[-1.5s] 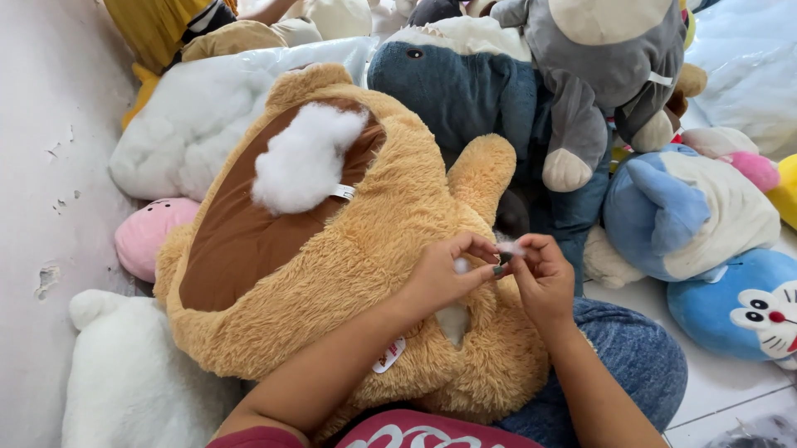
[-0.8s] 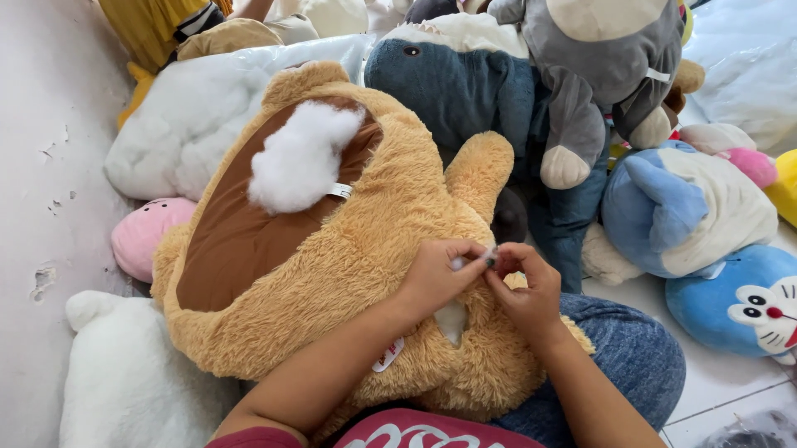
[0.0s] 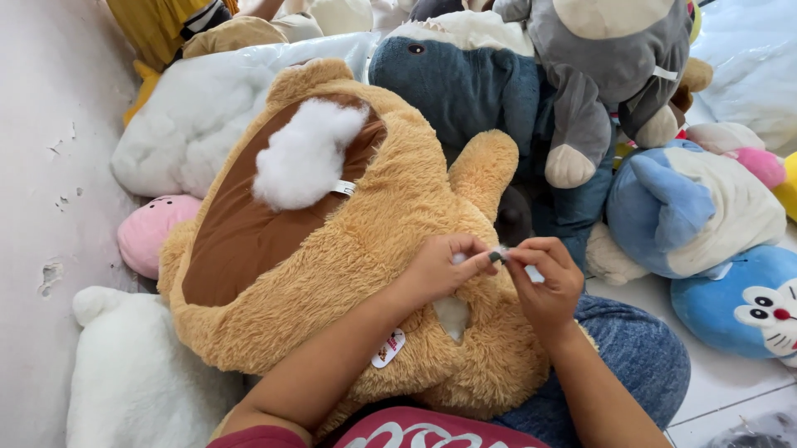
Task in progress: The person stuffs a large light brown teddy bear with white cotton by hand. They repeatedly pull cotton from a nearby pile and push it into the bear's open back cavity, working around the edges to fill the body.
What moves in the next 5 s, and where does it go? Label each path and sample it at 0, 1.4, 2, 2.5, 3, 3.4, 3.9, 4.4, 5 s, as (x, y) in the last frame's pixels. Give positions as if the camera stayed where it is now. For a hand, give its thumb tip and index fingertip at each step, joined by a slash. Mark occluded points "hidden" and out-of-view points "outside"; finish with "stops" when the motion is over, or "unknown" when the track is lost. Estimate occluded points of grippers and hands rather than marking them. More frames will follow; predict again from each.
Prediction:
small white cotton tuft: (496, 254) (483, 251) (478, 242) (471, 250) (488, 244) (481, 244) (482, 248) (482, 244) (485, 256)
left hand: (491, 260)/(497, 262) (483, 254)/(487, 245) (481, 246)/(483, 238) (481, 255)/(484, 233) (480, 254)/(489, 241) (480, 250)/(483, 241) (478, 251)/(481, 244) (477, 248)/(480, 242) (486, 257)/(491, 250)
right hand: (505, 252)/(508, 252) (492, 257)/(496, 248) (505, 252)/(509, 231) (490, 256)/(492, 250) (492, 249)/(494, 251) (496, 249)/(490, 250) (497, 247)/(490, 253) (515, 241)/(493, 247) (486, 261)/(488, 244)

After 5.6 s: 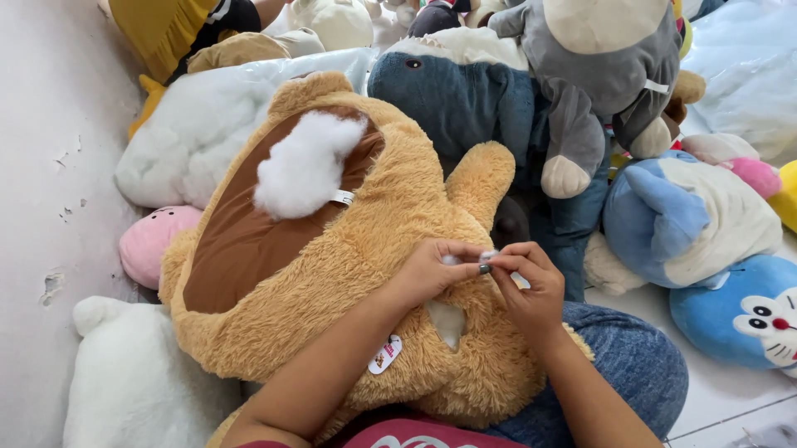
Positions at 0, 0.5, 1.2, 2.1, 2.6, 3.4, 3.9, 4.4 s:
small white cotton tuft: (486, 258) (480, 261) (488, 253) (437, 244) (426, 235) (432, 242) (434, 242) (462, 268)
left hand: (485, 274)/(490, 256) (483, 264)/(487, 257) (478, 263)/(485, 251) (466, 243)/(457, 221) (449, 224)/(446, 212) (457, 234)/(457, 225) (458, 235)/(458, 228) (482, 266)/(483, 227)
right hand: (488, 260)/(488, 260) (481, 268)/(488, 254) (488, 257)/(496, 258) (475, 275)/(478, 273) (455, 294)/(467, 286) (447, 299)/(454, 274) (461, 305)/(451, 253) (454, 284)/(464, 264)

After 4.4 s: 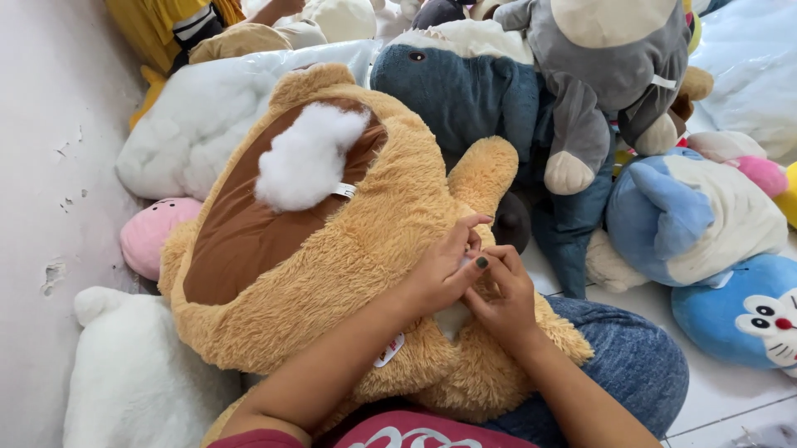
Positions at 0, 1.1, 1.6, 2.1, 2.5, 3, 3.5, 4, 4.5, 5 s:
small white cotton tuft: (464, 263) (477, 268) (476, 270) (491, 258) (454, 248) (451, 241) (477, 247) (486, 248) stops
left hand: (485, 260)/(487, 222) (487, 249)/(493, 246) (473, 239)/(486, 236) (481, 246)/(490, 250) (474, 245)/(471, 256) (476, 242)/(476, 235) (484, 252)/(487, 236) (480, 243)/(480, 237) (482, 253)/(482, 241) (483, 243)/(489, 243)
right hand: (456, 278)/(466, 258) (464, 278)/(468, 281) (466, 277)/(473, 256) (493, 255)/(495, 259) (534, 237)/(533, 241) (505, 245)/(507, 240) (493, 252)/(488, 243) (486, 263)/(507, 225) (493, 255)/(495, 248) (495, 254)/(497, 248)

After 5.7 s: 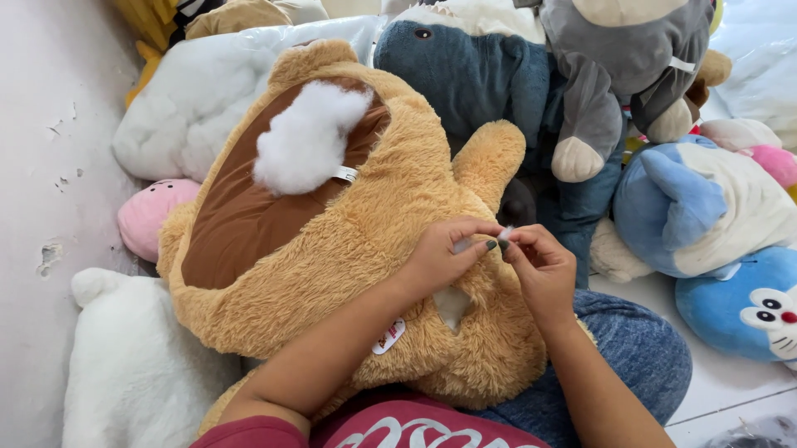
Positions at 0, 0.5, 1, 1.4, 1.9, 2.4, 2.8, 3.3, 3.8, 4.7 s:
small white cotton tuft: (501, 236) (494, 243) (462, 242) (481, 243) (487, 246) (486, 244) (501, 244) (480, 239) (465, 241) (398, 182)
left hand: (493, 243)/(505, 231) (493, 247)/(496, 240) (491, 238)/(497, 229) (491, 244)/(502, 234) (494, 245)/(502, 240) (489, 241)/(507, 235) (490, 240)/(502, 240) (485, 245)/(493, 236) (481, 248)/(486, 211) (414, 173)/(414, 168)
right hand: (500, 239)/(503, 238) (491, 247)/(505, 234) (505, 239)/(515, 238) (497, 242)/(505, 241) (491, 244)/(502, 238) (493, 249)/(504, 249) (496, 249)/(508, 248) (487, 250)/(495, 247) (485, 252)/(490, 239) (463, 293)/(469, 291)

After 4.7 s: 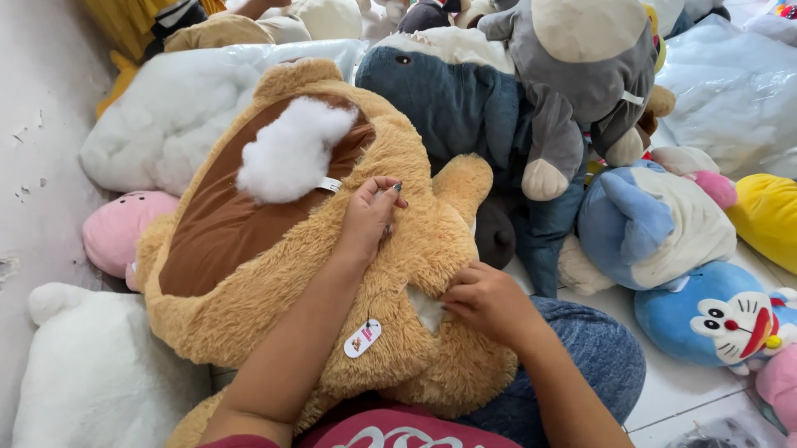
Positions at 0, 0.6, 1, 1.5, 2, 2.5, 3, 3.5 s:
small white cotton tuft: (381, 197) (383, 203) (391, 205) (395, 224) (436, 261) (439, 259) (449, 262) (442, 263)
left hand: (396, 189)/(396, 184) (401, 196)/(401, 191) (408, 202)/(408, 196) (358, 183)/(408, 184) (432, 271)/(439, 246) (443, 266)/(446, 248) (441, 271)/(441, 259) (432, 270)/(432, 261)
right hand: (442, 304)/(449, 302) (421, 312)/(426, 321) (396, 361)/(430, 354) (395, 366)/(432, 349) (441, 278)/(459, 240) (451, 265)/(450, 256) (470, 257)/(471, 252) (459, 261)/(461, 255)

